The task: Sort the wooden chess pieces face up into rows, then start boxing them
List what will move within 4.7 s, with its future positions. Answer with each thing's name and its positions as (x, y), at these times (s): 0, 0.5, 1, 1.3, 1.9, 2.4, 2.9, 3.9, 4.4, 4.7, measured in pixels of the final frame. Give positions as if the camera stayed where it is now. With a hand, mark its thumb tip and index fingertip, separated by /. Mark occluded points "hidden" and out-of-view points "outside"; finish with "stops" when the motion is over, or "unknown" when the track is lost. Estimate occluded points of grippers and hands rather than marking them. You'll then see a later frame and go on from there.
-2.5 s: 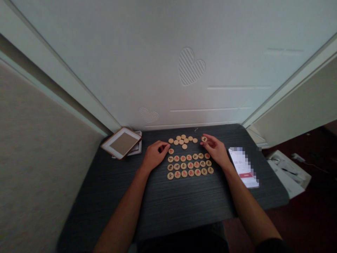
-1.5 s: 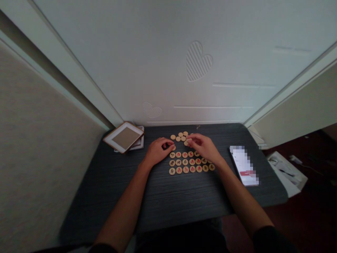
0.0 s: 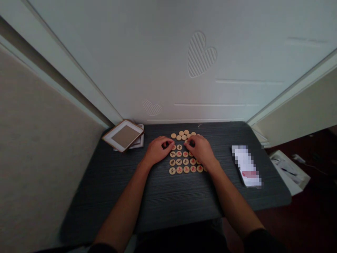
round wooden chess piece with red character: (186, 143) (184, 141) (179, 143) (180, 143) (196, 137) (195, 138) (187, 146) stops
left hand: (174, 145)/(174, 144) (173, 141)/(173, 141) (180, 144)/(178, 142) (180, 145)/(179, 143) (165, 135)/(166, 137) (166, 137)/(167, 138) (166, 137)/(167, 138) (172, 142)/(178, 137) (168, 139)/(171, 136) (169, 140)/(170, 137)
right hand: (186, 144)/(188, 144) (186, 144)/(185, 139) (181, 147)/(178, 142) (180, 148)/(177, 142) (195, 137)/(197, 135) (195, 138)/(196, 136) (187, 146)/(184, 145) (185, 146)/(185, 146) (190, 148)/(179, 148) (189, 151)/(177, 148)

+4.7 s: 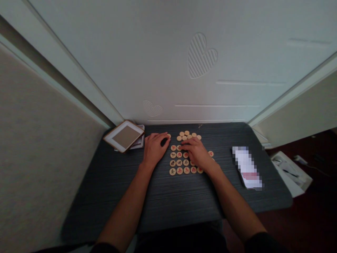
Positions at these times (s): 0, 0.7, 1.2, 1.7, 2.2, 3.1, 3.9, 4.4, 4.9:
round wooden chess piece with black character: (169, 136) (170, 137) (179, 145) (180, 145) (182, 144) (191, 144) stops
left hand: (169, 140)/(170, 138) (171, 140)/(170, 136) (182, 147)/(180, 144) (181, 146)/(179, 144) (178, 144)/(179, 143) (166, 135)/(168, 139) unknown
right hand: (189, 151)/(178, 149) (188, 145)/(181, 142) (183, 149)/(180, 146) (180, 151)/(178, 144) (183, 147)/(181, 143) (192, 142)/(190, 143) (192, 145)/(191, 146) (192, 144)/(193, 146) (193, 144)/(194, 146)

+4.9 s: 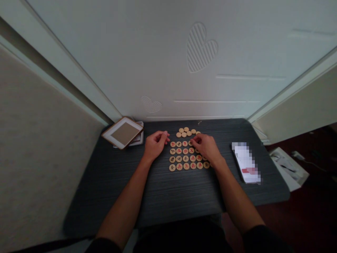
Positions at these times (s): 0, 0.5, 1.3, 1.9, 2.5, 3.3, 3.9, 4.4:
round wooden chess piece with black character: (198, 133) (198, 134) (207, 129) (201, 132) (200, 133) (200, 134) (192, 137) (184, 140)
left hand: (168, 133)/(169, 137) (168, 133)/(170, 137) (168, 133)/(169, 137) (168, 133)/(169, 137) (168, 133)/(170, 137) (168, 133)/(170, 137) (168, 134)/(170, 137) (174, 139)/(173, 139)
right hand: (192, 140)/(193, 142) (198, 138)/(196, 134) (205, 129)/(203, 126) (198, 133)/(198, 130) (199, 135)/(197, 133) (199, 137)/(199, 131) (192, 141)/(193, 136) (185, 145)/(186, 137)

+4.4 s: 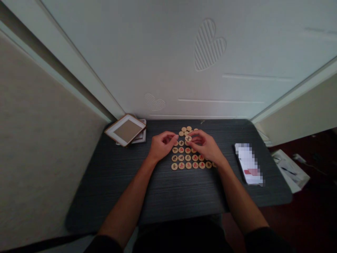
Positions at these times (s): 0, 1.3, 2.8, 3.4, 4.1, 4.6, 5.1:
round wooden chess piece with black character: (188, 138) (182, 142) (199, 140) stops
left hand: (177, 138)/(176, 137) (180, 140)/(177, 151) (162, 127)/(166, 135) (163, 128)/(166, 135) (171, 132)/(171, 135) (183, 132)/(179, 132) (181, 133)/(178, 129)
right hand: (189, 144)/(189, 136) (182, 147)/(179, 138) (201, 144)/(199, 138) (201, 141)/(199, 139) (201, 142)/(200, 141) (203, 139)/(201, 138) (205, 138)/(202, 138)

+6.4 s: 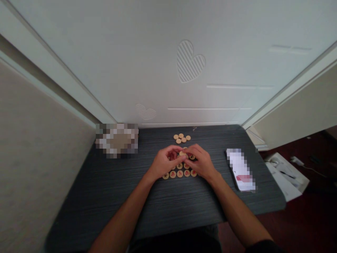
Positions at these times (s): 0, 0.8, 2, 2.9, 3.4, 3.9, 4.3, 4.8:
round wooden chess piece with red character: (182, 153) (182, 153) (181, 151) (203, 143) (198, 148) stops
left hand: (185, 157)/(183, 151) (182, 152)/(184, 153) (183, 154)/(185, 151) (169, 143)/(169, 143) (164, 140)/(163, 140) (166, 141)/(166, 141) (166, 140)/(165, 140) (175, 151)/(183, 145)
right hand: (184, 159)/(182, 153) (182, 158)/(180, 148) (184, 158)/(178, 150) (202, 145)/(200, 139) (197, 149)/(196, 146) stops

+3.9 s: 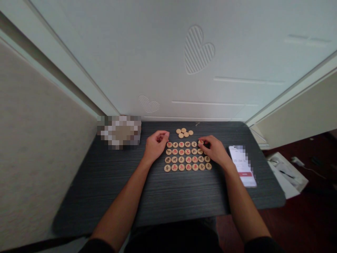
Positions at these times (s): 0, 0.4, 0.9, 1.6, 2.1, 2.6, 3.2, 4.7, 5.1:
round wooden chess piece: (181, 136) (181, 136) (181, 135) (167, 135) (162, 133) (184, 147) (197, 140) (207, 136) (209, 135)
left hand: (169, 135)/(169, 135) (169, 134)/(168, 134) (178, 145)/(186, 139) (168, 137)/(171, 137) (164, 136)/(164, 133) (186, 149)/(185, 145) (166, 132)/(168, 135) (162, 131)/(165, 134) (162, 130)/(165, 134)
right hand: (200, 145)/(199, 141) (201, 144)/(199, 141) (200, 144)/(199, 141) (206, 141)/(202, 139) (210, 136)/(207, 134) (188, 153)/(186, 146) (197, 143)/(194, 139) (206, 136)/(204, 133) (208, 134)/(210, 133)

